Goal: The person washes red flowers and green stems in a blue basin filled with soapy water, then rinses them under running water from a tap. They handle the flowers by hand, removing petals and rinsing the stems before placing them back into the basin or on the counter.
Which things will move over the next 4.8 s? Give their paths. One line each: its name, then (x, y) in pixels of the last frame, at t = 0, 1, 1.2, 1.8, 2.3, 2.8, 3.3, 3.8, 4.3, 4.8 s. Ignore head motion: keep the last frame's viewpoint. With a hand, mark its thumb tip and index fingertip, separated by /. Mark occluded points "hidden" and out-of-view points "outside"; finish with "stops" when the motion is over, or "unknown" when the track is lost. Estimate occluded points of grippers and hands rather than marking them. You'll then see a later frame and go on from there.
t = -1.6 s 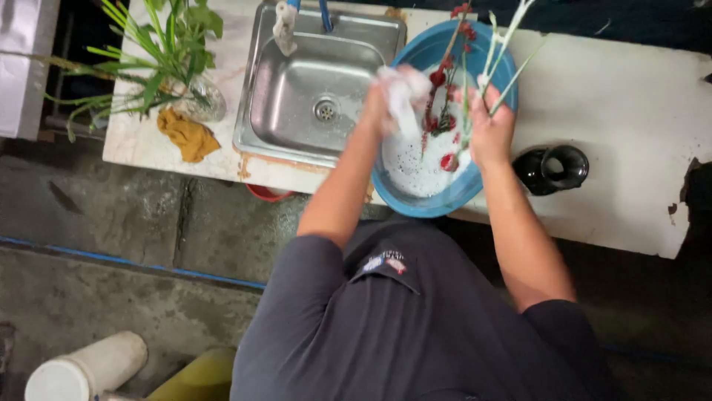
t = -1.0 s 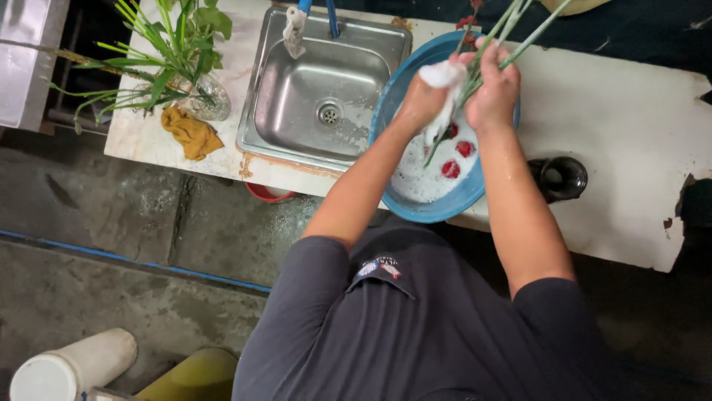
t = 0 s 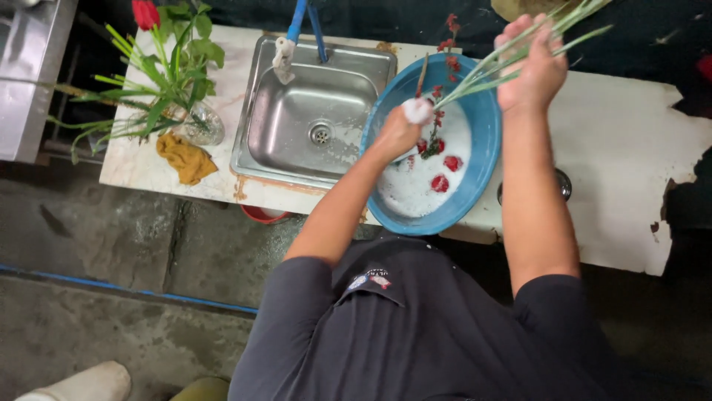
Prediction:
thin green leafy sprig: (484, 74) (441, 87) (408, 96) (333, 95) (308, 114) (296, 130) (355, 61) (384, 42) (334, 89) (279, 118)
white soapy cloth: (417, 110) (397, 118) (403, 148) stops
white plastic tap handle: (283, 52) (283, 52) (283, 52) (283, 52) (283, 52) (283, 52) (307, 49) stops
left hand: (424, 116)/(432, 119) (419, 124)/(418, 95) (392, 135)/(376, 100) (309, 125)/(303, 134) (273, 137)/(281, 140) (263, 144)/(268, 152) (340, 94)/(343, 87) (354, 84)/(352, 82) (296, 112)/(303, 119) (237, 149)/(242, 156)
right hand: (546, 25)/(539, 18) (424, 111)/(428, 121) (446, 88)/(441, 85) (399, 39)/(387, 50) (363, 48)/(356, 47) (336, 66)/(322, 68) (326, 42)/(336, 35) (358, 34)/(358, 36) (322, 86)/(320, 89) (341, 50)/(324, 54)

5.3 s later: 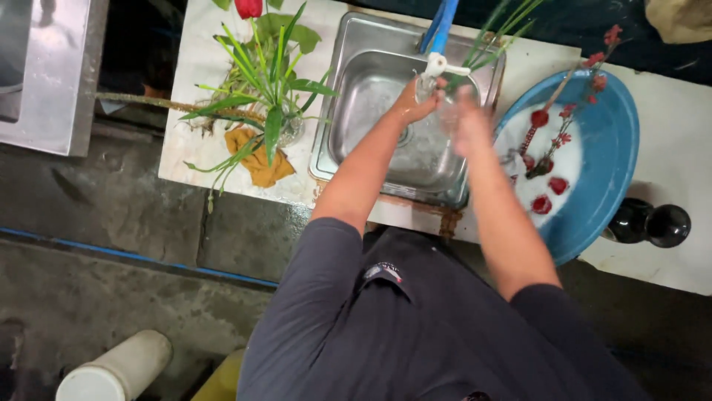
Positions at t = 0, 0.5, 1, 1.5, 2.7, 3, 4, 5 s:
thin green leafy sprig: (478, 58) (369, 145) (360, 145) (476, 85) (391, 139) (331, 203) (179, 144) (251, 133)
white plastic tap handle: (449, 68) (449, 68) (449, 68) (449, 68) (449, 68) (456, 58) (426, 86) (426, 86)
left hand: (440, 92)/(446, 87) (321, 187)/(329, 189) (311, 189)/(317, 189) (422, 106)/(424, 96) (383, 168)/(375, 158) (324, 240)/(320, 230) (164, 128)/(183, 151) (201, 90)/(206, 104)
right hand: (465, 85)/(454, 96) (426, 81)/(418, 93) (420, 94)/(406, 91) (428, 94)/(439, 87) (417, 83)/(410, 82) (486, 32)/(471, 38) (335, 158)/(332, 153) (363, 177)/(362, 170)

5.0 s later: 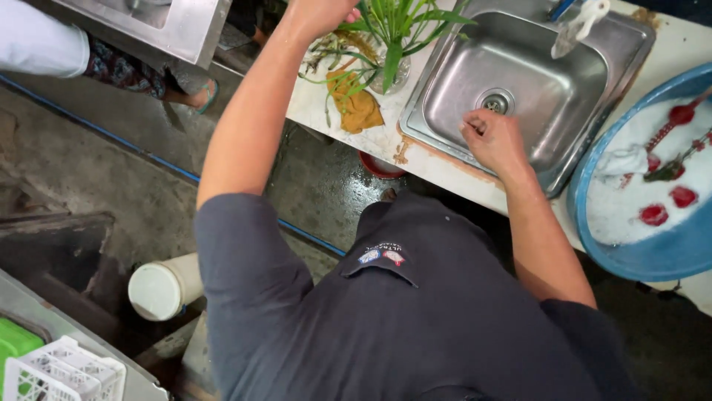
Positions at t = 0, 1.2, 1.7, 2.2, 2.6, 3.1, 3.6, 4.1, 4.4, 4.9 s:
white soapy cloth: (621, 163) (621, 163) (621, 163) (621, 163) (621, 163) (621, 163) (621, 163) (615, 164) (629, 177) hidden
red flower head: (653, 215) (653, 215) (653, 215) (653, 215) (653, 215) (653, 215) (648, 207) (643, 199) outside outside
left hand: outside/(342, 9) (368, 46)/(369, 40) (374, 61)/(382, 63) (368, 74)/(379, 53) (362, 77)/(367, 71) (357, 77)/(365, 67) (406, 166)/(408, 162) (602, 173)/(603, 155) (611, 178)/(608, 164) outside
right hand: (465, 127)/(465, 120) (456, 144)/(461, 150) (422, 125)/(424, 126) (431, 135)/(434, 123) (429, 122)/(427, 114) (461, 130)/(462, 132) (631, 190)/(681, 201) (627, 196)/(636, 186) outside outside

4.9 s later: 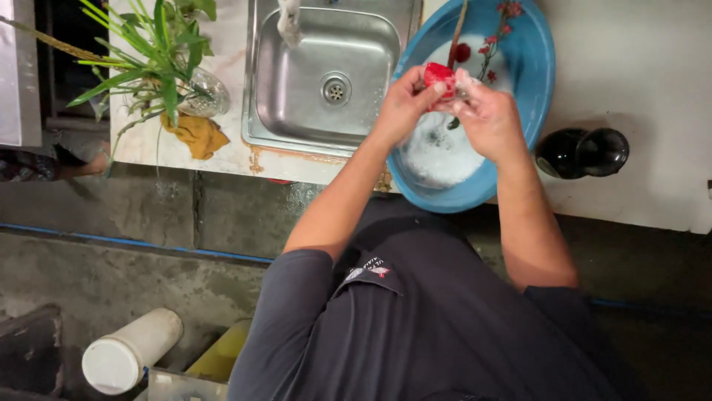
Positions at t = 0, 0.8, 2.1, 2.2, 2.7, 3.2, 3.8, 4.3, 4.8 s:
red flower head: (438, 80) (315, 76) (296, 58) (299, 57) (303, 46) hidden hidden (293, 66) (296, 53)
white plastic tap handle: (303, 1) (303, 1) (303, 1) (303, 1) (303, 1) (318, 8) (342, 3) (342, 3) (333, 6)
left hand: (445, 87)/(444, 82) (324, 61)/(331, 67) (300, 40)/(302, 32) (306, 47)/(304, 33) (298, 40)/(295, 26) (302, 6)/outside (309, 14)/(327, 30) (300, 57)/(304, 61) (307, 35)/(312, 32)
right hand: (456, 103)/(458, 75) (323, 55)/(321, 25) (316, 53)/(318, 56) (311, 55)/(318, 55) (322, 37)/(319, 30) (303, 15)/(302, 16) (300, 33)/(331, 23) (315, 47)/(310, 44) (348, 29)/(345, 5)

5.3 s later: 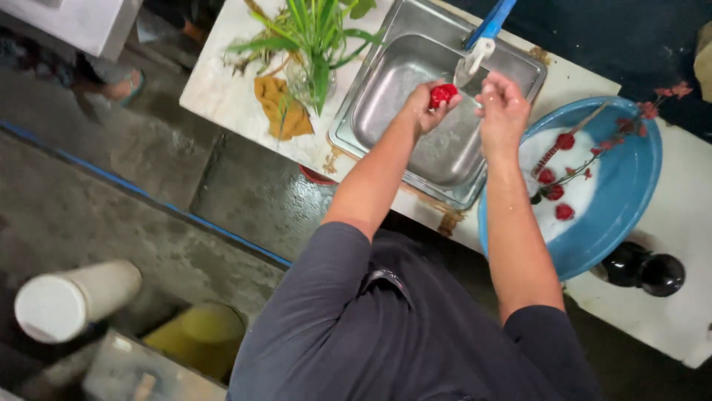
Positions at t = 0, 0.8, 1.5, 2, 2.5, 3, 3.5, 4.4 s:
red flower head: (443, 95) (213, 305) (59, 319) (127, 141) (40, 40) outside outside outside
green stems with long leaves: (313, 36) (313, 36) (313, 36) (299, 20) (304, 31) (282, 32) (284, 30) (297, 39)
left hand: (443, 83)/(450, 90) (222, 299)/(215, 292) (92, 297)/(87, 290) (137, 147)/(130, 148) (6, 20)/(55, 23) outside outside outside
right hand: (489, 86)/(490, 75) (440, 145)/(444, 155) (394, 43)/(400, 47) outside outside outside outside outside

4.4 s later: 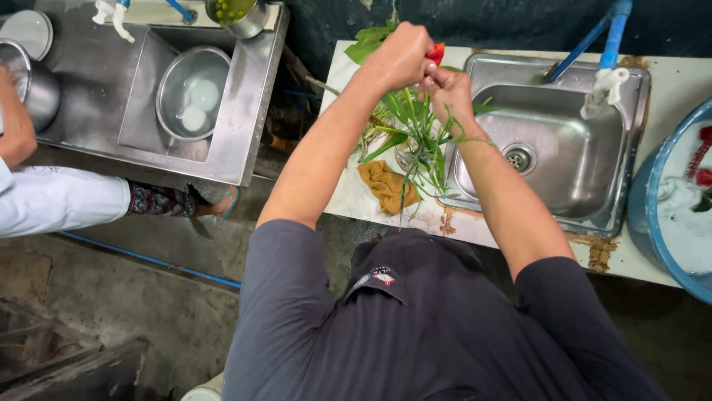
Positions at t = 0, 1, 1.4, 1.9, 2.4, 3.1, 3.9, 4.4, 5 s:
red flower head: (434, 55) (408, 52) (412, 51) (426, 47) (426, 58) (430, 62) (424, 57) (427, 32) (416, 44)
left hand: (426, 66)/(416, 74) (415, 42)/(414, 56) (420, 44)/(418, 59) (429, 53)/(411, 68) (427, 68)/(419, 72) (410, 70)/(421, 79) (424, 70)/(414, 68) (428, 37)/(424, 37) (419, 41)/(420, 38)
right hand: (422, 79)/(416, 85) (414, 75)/(411, 77) (414, 74)/(411, 78) (418, 75)/(414, 82) (419, 84)/(419, 88) (416, 79)/(415, 83) (417, 85)/(417, 81) (436, 64)/(438, 55) (417, 68)/(417, 68)

